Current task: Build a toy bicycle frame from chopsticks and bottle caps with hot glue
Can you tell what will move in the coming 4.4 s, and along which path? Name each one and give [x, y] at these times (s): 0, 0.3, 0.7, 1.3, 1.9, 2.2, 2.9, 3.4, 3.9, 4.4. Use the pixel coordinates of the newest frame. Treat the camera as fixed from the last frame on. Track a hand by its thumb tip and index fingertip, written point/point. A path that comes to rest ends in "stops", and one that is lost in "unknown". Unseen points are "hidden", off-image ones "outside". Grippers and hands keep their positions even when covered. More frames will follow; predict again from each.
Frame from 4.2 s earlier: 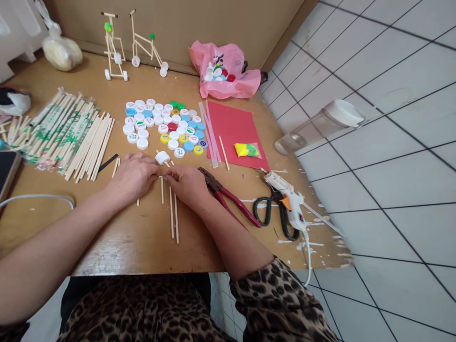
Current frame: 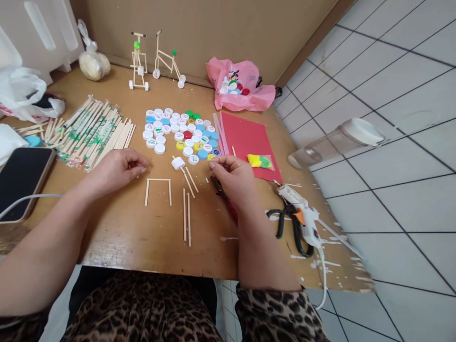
white hot glue gun: [300, 207] [300, 207] [300, 207] [304, 207] [314, 207] [341, 199] [213, 177] [209, 180] stops
left hand: [144, 167]/[148, 170] [148, 166]/[151, 169] [170, 182]/[175, 179] [159, 162]/[144, 178] [149, 150]/[139, 163] [149, 155]/[143, 158] [142, 152]/[147, 148] [146, 155]/[151, 152] stops
right hand: [208, 163]/[210, 165] [206, 164]/[207, 167] [163, 177]/[167, 185] [293, 209]/[301, 199] [300, 218]/[315, 221] [294, 219]/[294, 212] [213, 191]/[209, 178] [210, 191]/[208, 186] [209, 191]/[203, 181] [208, 190]/[204, 182]

